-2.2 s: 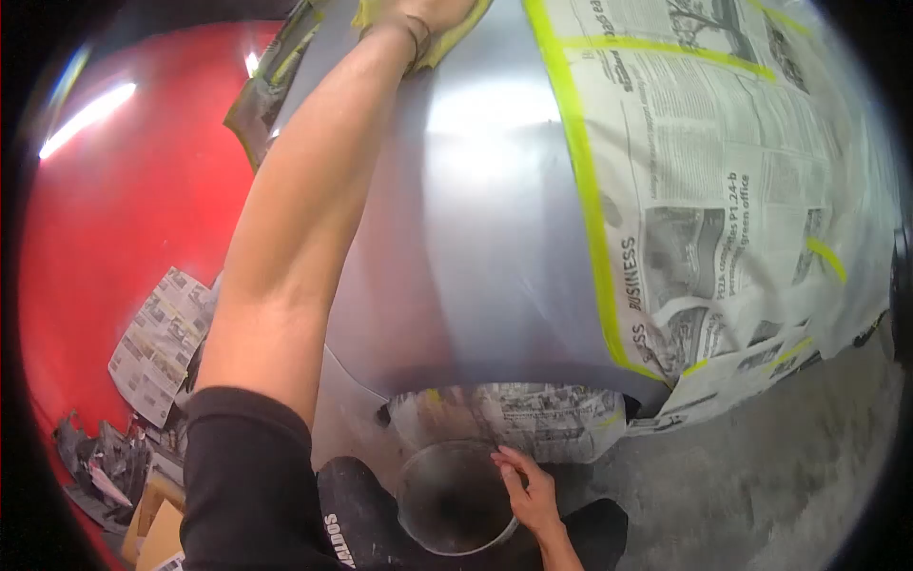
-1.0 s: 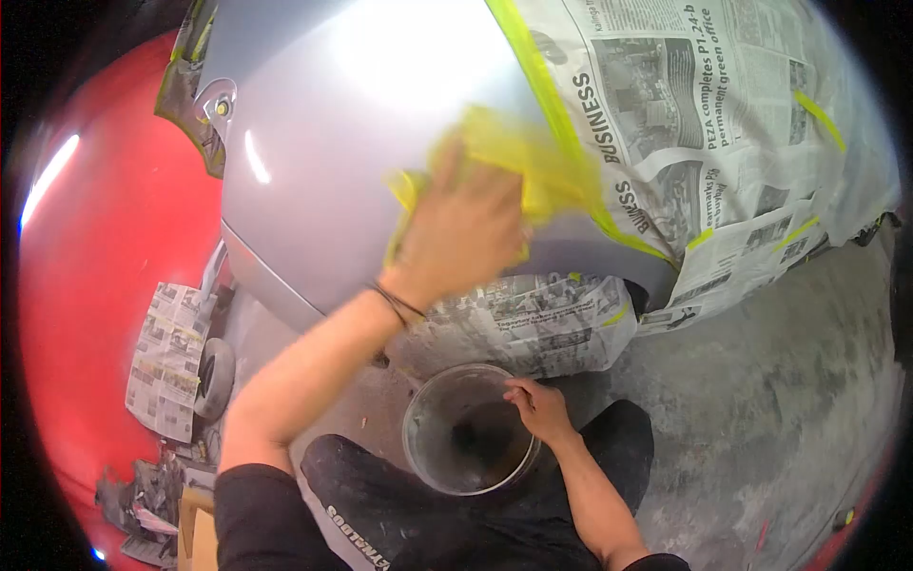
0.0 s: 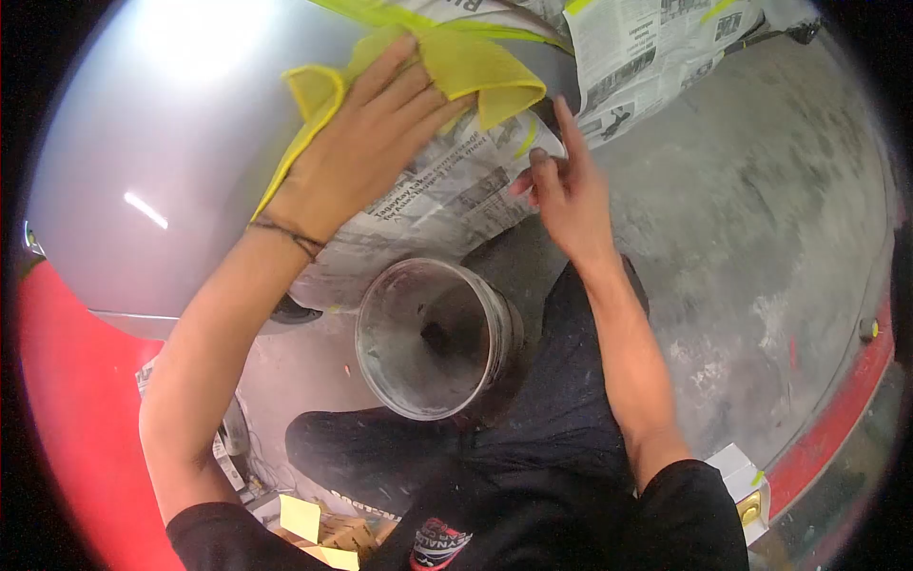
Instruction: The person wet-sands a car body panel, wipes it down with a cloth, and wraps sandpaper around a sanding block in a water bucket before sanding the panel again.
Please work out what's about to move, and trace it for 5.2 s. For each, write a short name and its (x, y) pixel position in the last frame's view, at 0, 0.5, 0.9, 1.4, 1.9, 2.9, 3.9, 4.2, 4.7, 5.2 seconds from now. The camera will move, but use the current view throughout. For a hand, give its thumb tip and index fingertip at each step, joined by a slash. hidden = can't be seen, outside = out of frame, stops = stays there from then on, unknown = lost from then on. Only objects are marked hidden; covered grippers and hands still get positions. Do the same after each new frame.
yellow microfiber cloth: (421, 79) (495, 71) (539, 92) (499, 58) (164, 61) (135, 90) (364, 324) (405, 354) (399, 334) (393, 313)
left hand: (418, 130)/(471, 88) (520, 114)/(543, 81) (550, 115)/(564, 95) (527, 102)/(555, 76) (190, 101)/(190, 35) (171, 37)/(148, 36) unknown
right hand: (540, 155)/(559, 108) (569, 164)/(599, 121) (575, 197)/(595, 159) (555, 190)/(561, 151) (558, 179)/(561, 144) (544, 176)/(538, 146) unknown

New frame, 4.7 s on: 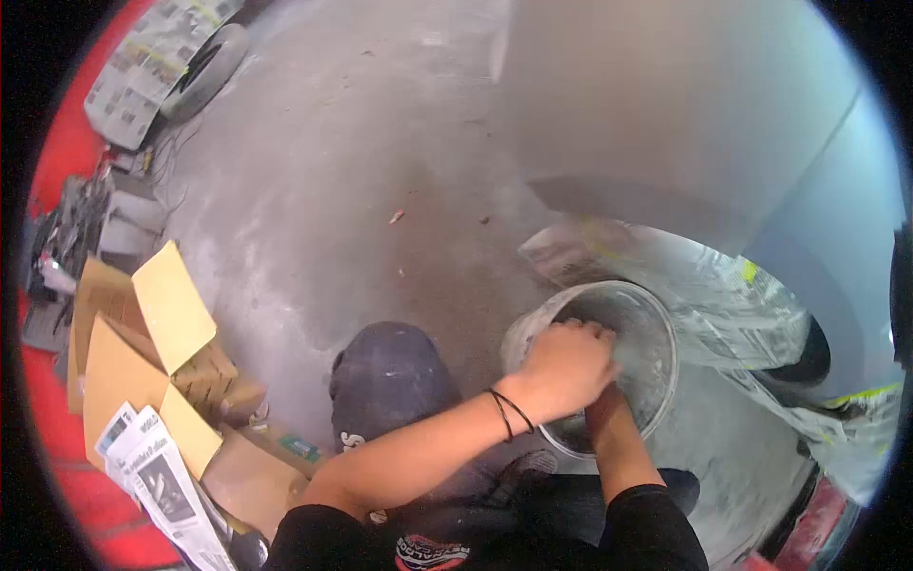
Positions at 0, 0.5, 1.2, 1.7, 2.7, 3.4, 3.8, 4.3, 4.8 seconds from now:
yellow microfiber cloth: (658, 389) (673, 372) (720, 435) (706, 417) (705, 400) (713, 429) (708, 403) (725, 395) (724, 393)
left hand: (611, 364)/(600, 339) (654, 377)/(666, 343) (706, 413)/(742, 407) (692, 423)/(697, 404) (690, 406)/(693, 394) (710, 414)/(724, 410) (703, 408)/(702, 393) (731, 400)/(728, 393) (738, 382)/(744, 365)
right hand: (559, 347)/(564, 334) (689, 370)/(687, 346) (706, 446)/(700, 428) (701, 428)/(710, 426) (702, 422)/(711, 411) (705, 445)/(699, 442) (707, 417)/(713, 409) (716, 402)/(735, 397) (737, 403)/(726, 395)

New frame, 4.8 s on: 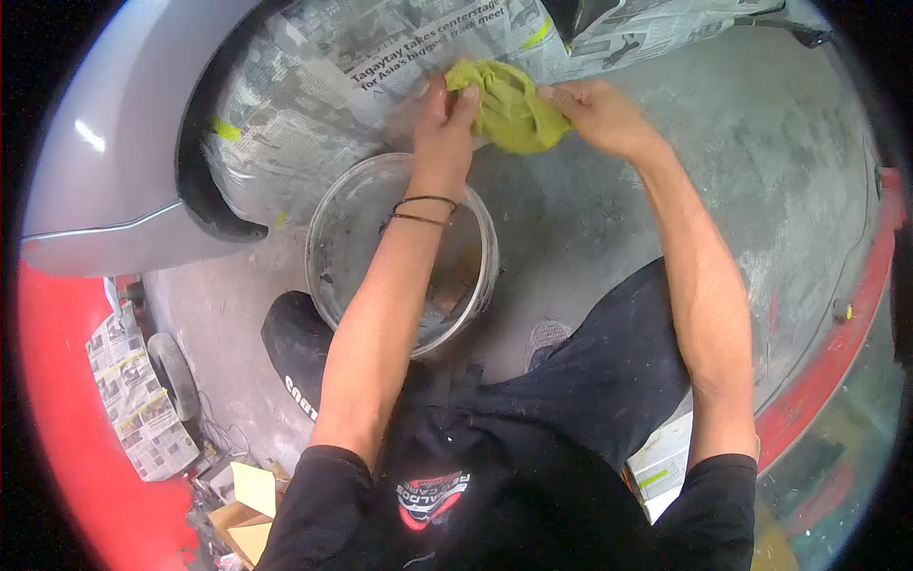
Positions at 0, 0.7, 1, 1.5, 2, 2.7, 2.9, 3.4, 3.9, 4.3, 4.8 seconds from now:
yellow microfiber cloth: (511, 106) (537, 94) (544, 95) (528, 86) (525, 90) (524, 79) (520, 86) (522, 85) (526, 58) (528, 82) (532, 79)
left hand: (472, 88)/(467, 67) (497, 116)/(475, 93) (514, 127)/(495, 106) (518, 122)/(506, 89) (511, 125)/(499, 98) (513, 124)/(502, 102) (510, 124)/(503, 98) (509, 121)/(504, 99) (510, 124)/(505, 103) (502, 126)/(499, 105) (502, 126)/(504, 106)
right hand: (546, 86)/(546, 95) (594, 53)/(580, 66) (583, 47)/(581, 51) (559, 27)/(567, 29) (567, 17)/(576, 28) (576, 38)/(565, 32) (575, 25)/(563, 23) (572, 25)/(560, 22) (566, 15)/(562, 9) (581, 27)/(574, 20) (582, 17)/(571, 10)

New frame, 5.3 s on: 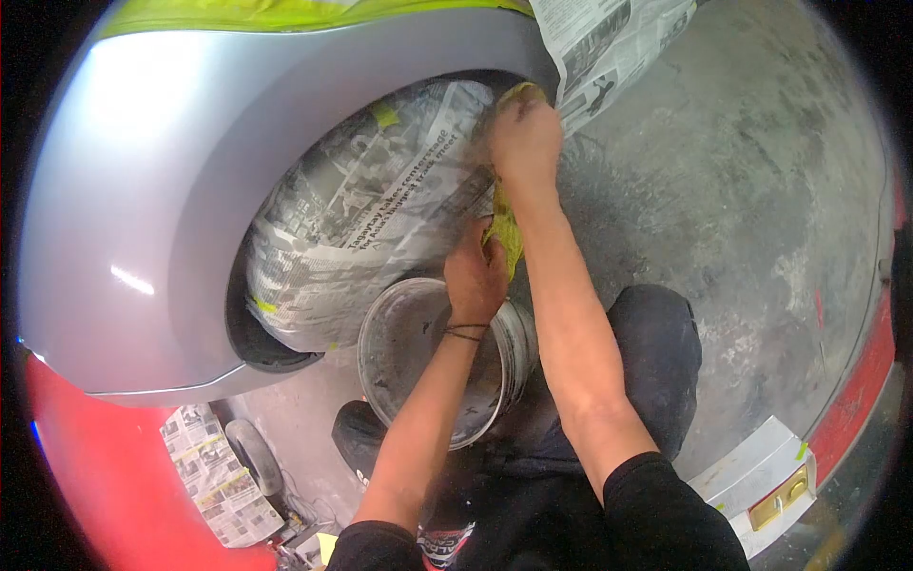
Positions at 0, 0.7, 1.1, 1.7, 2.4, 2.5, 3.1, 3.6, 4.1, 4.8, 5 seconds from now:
yellow microfiber cloth: (504, 207) (517, 200) (527, 207) (84, 287) hidden hidden hidden hidden hidden hidden hidden
left hand: (493, 242)/(490, 222) (492, 243)/(488, 222) (488, 241)/(485, 223) (106, 503)/(85, 464) (53, 358)/(61, 334) (55, 352)/(63, 331) (90, 337)/(89, 321) (62, 337)/(70, 320) (65, 343)/(70, 326) unknown
right hand: (511, 105)/(514, 104) (535, 109)/(536, 115) (527, 123)/(536, 123) (122, 333)/(64, 252) unknown

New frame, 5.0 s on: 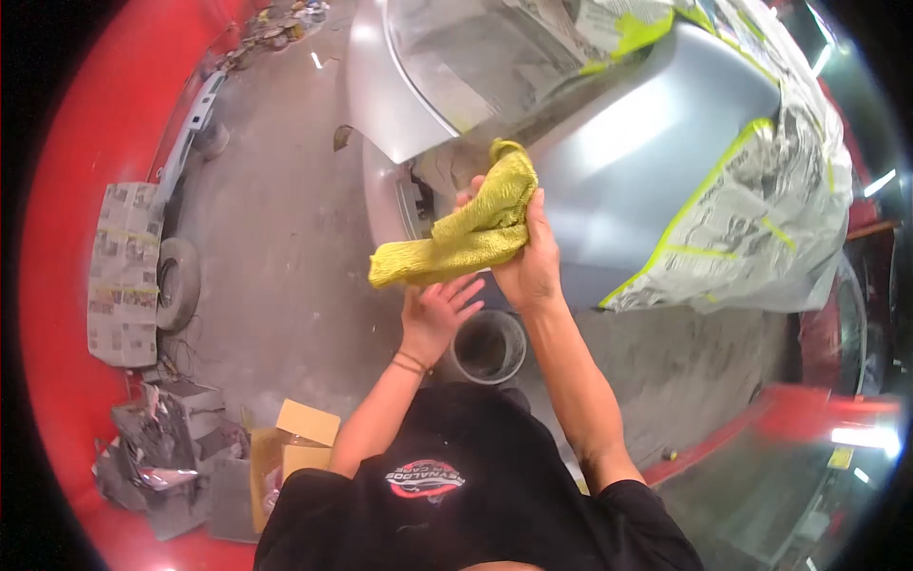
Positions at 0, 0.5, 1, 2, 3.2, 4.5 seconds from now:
yellow microfiber cloth: (474, 228) (485, 345) (494, 222) (667, 179) (635, 267) (718, 128)
left hand: (413, 277)/(459, 268) (444, 324)/(485, 324) (501, 235)/(492, 206) (646, 210)/(674, 205) (613, 284)/(640, 279) (701, 155)/(731, 137)
right hand: (536, 195)/(497, 177) (511, 372)/(495, 353) (711, 471)/(701, 465) (521, 410)/(523, 407) (473, 446)/(467, 448) (475, 459)/(470, 457)

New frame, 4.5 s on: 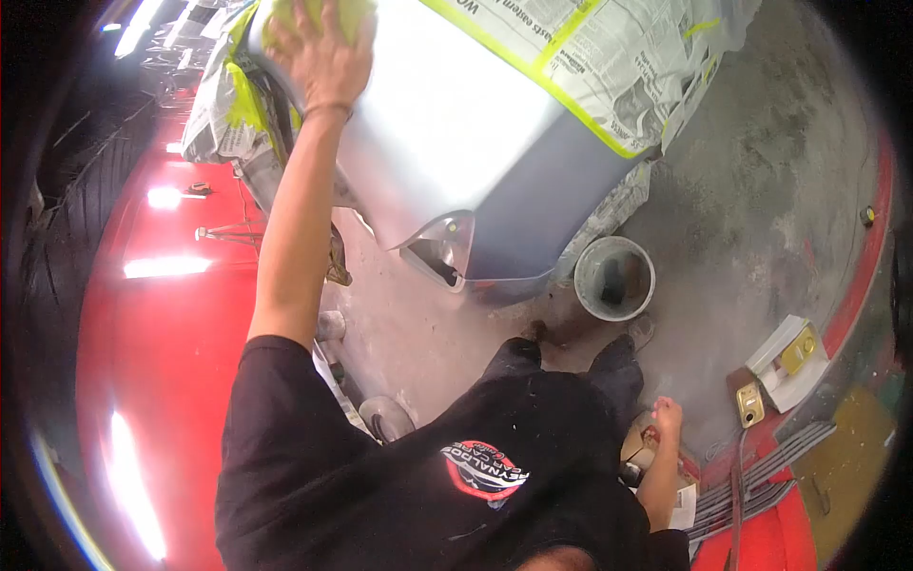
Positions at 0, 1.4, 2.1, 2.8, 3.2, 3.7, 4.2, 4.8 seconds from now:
yellow microfiber cloth: (320, 20) (353, 202) (264, 57) (343, 39) (525, 118) (584, 163) (550, 261) (461, 295)
left hand: (364, 28)/outside (437, 381)/(442, 377) (439, 367)/(444, 368) (434, 372)/(439, 373) (400, 316)/(406, 310) (335, 197)/(354, 185) (338, 201)/(356, 184) (381, 397)/(390, 394)
right hand: (659, 398)/(655, 398) (348, 216)/(330, 188) (257, 83)/(239, 69) (314, 34)/(317, 0) (509, 122)/(535, 98) (581, 153)/(602, 142) (565, 242)/(567, 235) (466, 288)/(467, 276)

